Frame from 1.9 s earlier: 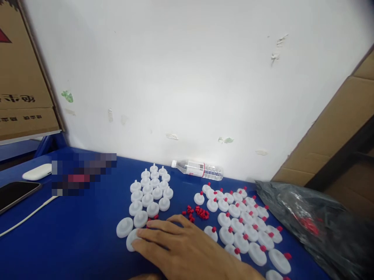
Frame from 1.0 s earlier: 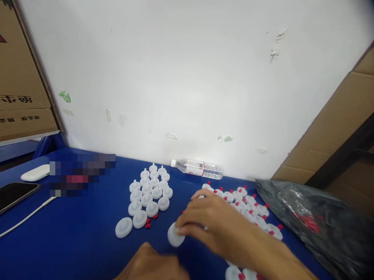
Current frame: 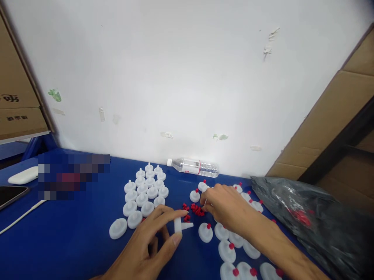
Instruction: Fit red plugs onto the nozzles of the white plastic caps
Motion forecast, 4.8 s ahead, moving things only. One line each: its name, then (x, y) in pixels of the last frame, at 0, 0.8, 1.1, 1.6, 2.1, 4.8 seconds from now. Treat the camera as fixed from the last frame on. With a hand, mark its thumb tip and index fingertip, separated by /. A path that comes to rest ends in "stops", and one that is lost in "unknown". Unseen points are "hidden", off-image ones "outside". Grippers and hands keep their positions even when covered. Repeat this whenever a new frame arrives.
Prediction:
white plastic nozzle cap: (180, 226) (175, 216) (174, 212) (170, 219) (174, 231) hidden
white cap with red plug: (205, 232) (205, 232) (205, 232) (205, 232) hidden (202, 240)
small red plug: (203, 207) (185, 206) (185, 208) hidden hidden hidden
left hand: (181, 232)/(188, 217) (178, 221)/(177, 206) (177, 217)/(174, 203) (175, 222)/(177, 207) (176, 241)/(183, 217) (177, 251)/(191, 235)
right hand: (208, 204)/(205, 208) (189, 202)/(188, 207) (185, 209)/(181, 211) (186, 211)/(190, 227) (190, 226)/(204, 244) (203, 228)/(223, 237)

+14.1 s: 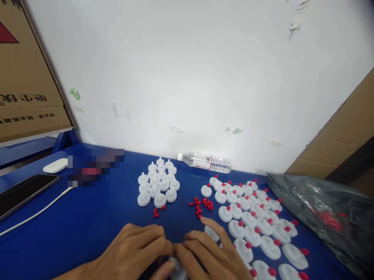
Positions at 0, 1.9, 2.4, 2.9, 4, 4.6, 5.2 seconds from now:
white plastic nozzle cap: (177, 270) (188, 249) (186, 252) (184, 255) (194, 252) (207, 253) (207, 253)
small red plug: (156, 215) (174, 239) (176, 249) (178, 259) hidden (211, 248) (211, 248)
small red plug: (155, 211) (155, 211) (155, 211) (155, 211) (155, 208) (161, 217) (162, 222)
left hand: (163, 250)/(168, 259) (171, 243)/(180, 235) unknown
right hand: (178, 256)/(174, 247) (181, 259)/(182, 226) unknown

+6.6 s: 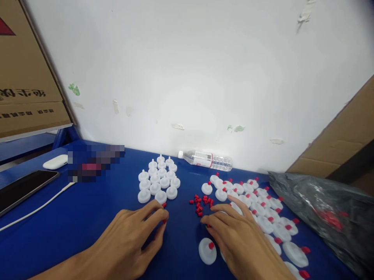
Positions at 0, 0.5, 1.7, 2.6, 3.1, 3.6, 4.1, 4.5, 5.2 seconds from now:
white plastic nozzle cap: (161, 197) (161, 197) (161, 197) (159, 206) (158, 210) (166, 198) (154, 203) (144, 203) (145, 203)
small red plug: (164, 222) hidden hidden hidden hidden hidden (163, 204) (159, 206) (153, 209)
left hand: (158, 222)/(168, 225) (162, 226)/(175, 221) (144, 193)/(164, 191) (155, 198)/(164, 205) (157, 203)/(159, 209) (159, 203)/(160, 208) (162, 202)/(172, 207) (160, 196)/(159, 207) (160, 204)/(161, 188)
right hand: (212, 224)/(200, 226) (220, 219)/(200, 210) (211, 223)/(207, 228) (212, 221)/(206, 227) (214, 218)/(205, 224) stops

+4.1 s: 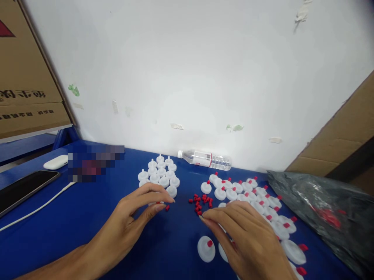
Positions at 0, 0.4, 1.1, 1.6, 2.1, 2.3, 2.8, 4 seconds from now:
white plastic nozzle cap: (153, 201) (144, 201) (144, 202) (147, 206) (146, 216) (146, 217) (147, 209) (150, 230)
small red plug: (162, 203) (158, 205) (153, 208) (157, 211) (156, 212) (155, 217) (156, 214) (164, 226)
left hand: (161, 200)/(171, 205) (159, 194)/(159, 206) (159, 203)/(160, 187) (164, 206)/(164, 198) (168, 207)/(154, 227) (166, 209)/(154, 227) (164, 211)/(164, 207) (169, 225)/(160, 239)

